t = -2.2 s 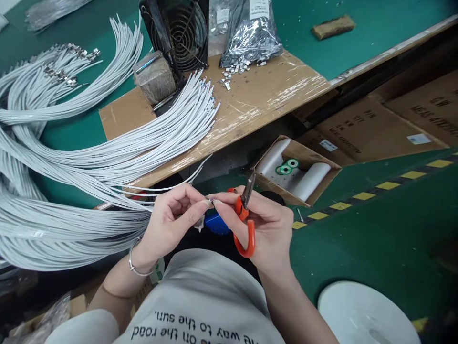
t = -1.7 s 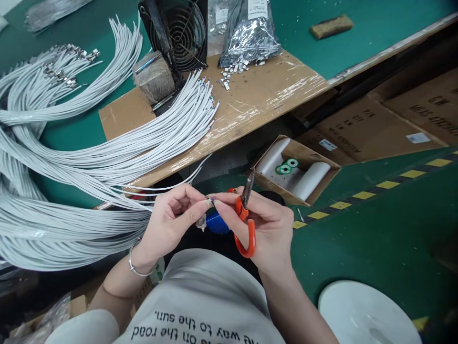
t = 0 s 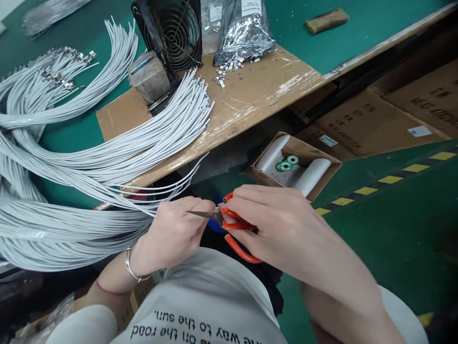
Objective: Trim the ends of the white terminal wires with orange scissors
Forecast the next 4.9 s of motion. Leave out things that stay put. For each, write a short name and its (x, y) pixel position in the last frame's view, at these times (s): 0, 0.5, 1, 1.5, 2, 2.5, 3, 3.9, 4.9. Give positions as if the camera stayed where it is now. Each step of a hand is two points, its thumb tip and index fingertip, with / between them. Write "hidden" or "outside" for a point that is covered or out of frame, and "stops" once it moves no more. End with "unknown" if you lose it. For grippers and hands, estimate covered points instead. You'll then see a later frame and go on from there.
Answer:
orange-handled scissors: (226, 219) (238, 206) (236, 218) (227, 220) (228, 222) (224, 221) (232, 211) (220, 219) (247, 194)
single white terminal wire: (210, 210) (205, 199) (197, 200) (199, 206) (196, 208) (198, 206) (189, 202) (190, 211) (186, 195)
left hand: (205, 211)/(218, 222) (205, 196)/(208, 208) (199, 194)/(205, 208) (204, 201)/(204, 215) (205, 205)/(204, 214) (205, 201)/(204, 211) (193, 198)/(195, 208) (195, 207)/(195, 218) (190, 195)/(191, 203)
right hand: (232, 208)/(250, 233) (212, 193)/(210, 205) (211, 211)/(235, 228) (216, 214)/(240, 231) (217, 216)/(244, 231) (214, 215)/(234, 234) (210, 198)/(237, 219) (212, 216)/(236, 229) (237, 172)/(249, 196)

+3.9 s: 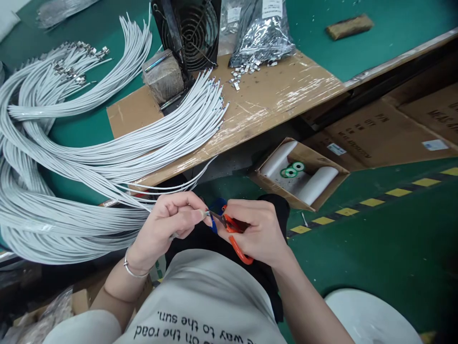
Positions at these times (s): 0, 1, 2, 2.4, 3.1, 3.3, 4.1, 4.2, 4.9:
orange-handled scissors: (229, 224) (258, 199) (226, 218) (224, 216) (222, 217) (223, 219) (215, 215) (215, 214) (274, 201)
single white terminal wire: (202, 214) (197, 197) (200, 203) (201, 204) (195, 194) (197, 196) (203, 189) (202, 188) (191, 193)
left hand: (209, 210)/(206, 221) (202, 197)/(202, 205) (207, 199)/(207, 211) (205, 199)/(206, 211) (199, 190)/(202, 200) (200, 194)/(203, 200) (208, 187)/(208, 191) (204, 188)/(205, 193) (195, 193)/(200, 197)
right hand: (220, 219)/(246, 235) (248, 177)/(259, 201) (219, 208)/(238, 229) (219, 204)/(234, 229) (209, 207)/(231, 227) (213, 209)/(235, 228) (187, 200)/(205, 225) (199, 194)/(214, 219) (259, 183)/(265, 208)

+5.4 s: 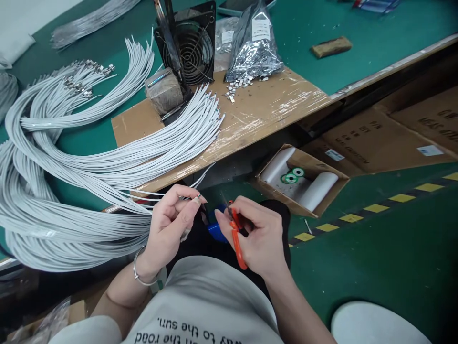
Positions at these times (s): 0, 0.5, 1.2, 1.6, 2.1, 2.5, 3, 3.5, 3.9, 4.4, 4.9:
orange-handled scissors: (235, 225) (225, 226) (298, 202) (260, 207) (230, 218) (249, 199) (233, 217) (225, 222) (224, 223) (224, 222) (312, 193)
single white terminal wire: (194, 200) (197, 203) (196, 209) (192, 203) (199, 209) (195, 211) (190, 208) (191, 211) (191, 212) (191, 214) (183, 219)
left hand: (198, 201)/(201, 201) (201, 203)/(204, 204) (195, 209)/(199, 212) (194, 199)/(197, 209) (198, 207)/(196, 220) (197, 207)/(200, 219) (196, 201)/(201, 211) (193, 206)/(200, 216) (193, 208)/(200, 218) (196, 209)/(200, 223) (193, 207)/(198, 217)
right hand: (217, 211)/(235, 232) (219, 222)/(232, 239) (273, 185)/(275, 206) (238, 194)/(238, 209) (207, 204)/(201, 207) (235, 189)/(230, 191) (217, 206)/(235, 227) (216, 211)/(235, 234) (217, 212)/(233, 235) (218, 208)/(231, 230) (273, 181)/(272, 211)

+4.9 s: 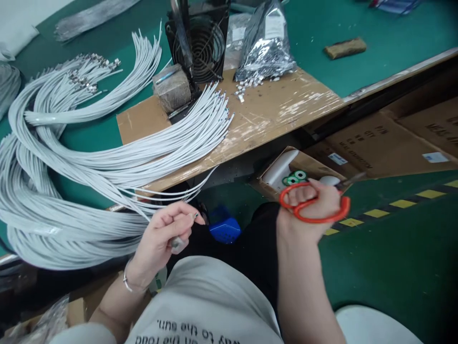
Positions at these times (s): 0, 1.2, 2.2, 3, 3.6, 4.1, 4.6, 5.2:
orange-handled scissors: (323, 197) (330, 199) (335, 224) (265, 216) (247, 212) (256, 212) (234, 230) (234, 228)
single white terminal wire: (190, 220) (211, 225) hidden hidden hidden hidden hidden hidden
small bunch of white terminal wires: hidden hidden (124, 121) (194, 202) (192, 208) stops
left hand: (202, 208)/(205, 218) (229, 231)/(221, 223) (135, 173)/(130, 174) (213, 204)/(208, 210) (206, 214)/(208, 232) (205, 206)/(210, 211) (208, 204)/(209, 210) (210, 210)/(210, 214)
right hand: (282, 183)/(280, 213) (298, 181)/(295, 209) (307, 200)/(314, 235) (231, 210)/(226, 207) (202, 214)/(208, 218) (229, 192)/(236, 216) (211, 224)/(240, 237) (220, 223)/(253, 241)

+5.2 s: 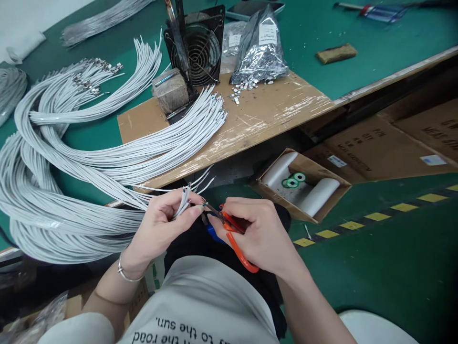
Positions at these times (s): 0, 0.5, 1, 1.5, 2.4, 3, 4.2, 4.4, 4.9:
orange-handled scissors: (228, 224) (228, 224) (243, 214) (227, 226) (240, 214) (236, 210) (237, 217) (237, 211) (235, 208)
left hand: (204, 205)/(205, 210) (204, 205)/(205, 209) (203, 203)/(201, 211) (203, 208)/(206, 213) (200, 199)/(203, 208) (203, 202)/(193, 214) (216, 224)/(201, 226) (209, 207)/(198, 216) (203, 193)/(195, 211)
right hand: (214, 219)/(245, 236) (219, 219)/(245, 237) (217, 200)/(229, 222) (210, 226)/(236, 235) (220, 198)/(240, 223) (205, 203)/(201, 202) (205, 218)/(221, 233) (206, 208)/(214, 223) (209, 196)/(203, 202)

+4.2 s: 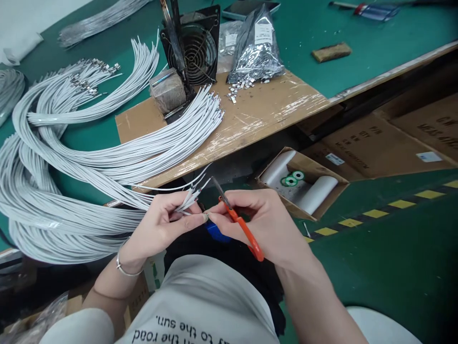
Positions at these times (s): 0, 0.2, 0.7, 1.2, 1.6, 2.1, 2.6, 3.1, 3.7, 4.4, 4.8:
orange-handled scissors: (234, 215) (234, 209) (232, 206) (245, 211) (232, 220) (229, 222) (230, 220) (252, 203) (227, 220) (225, 220) (222, 218)
small bunch of white terminal wires: (186, 204) (182, 195) (187, 197) (185, 198) (182, 202) (181, 204) (181, 203) (181, 195) (180, 200) stops
left hand: (213, 222)/(198, 225) (207, 205)/(196, 215) (200, 192)/(192, 209) (200, 193)/(203, 202) (201, 199)/(204, 209) (202, 204)/(202, 213) (206, 203)/(209, 208) (201, 195)/(205, 202) (199, 198)/(200, 209) (200, 201)/(200, 208) (202, 198)/(202, 205)
right hand: (202, 216)/(218, 230) (203, 206)/(211, 221) (206, 194)/(200, 201) (216, 201)/(243, 222) (219, 213)/(249, 230) (217, 215)/(245, 231) (221, 210)/(238, 234) (232, 187)/(249, 212) (221, 211)/(241, 231) (219, 214)/(238, 233) (215, 205)/(227, 231)

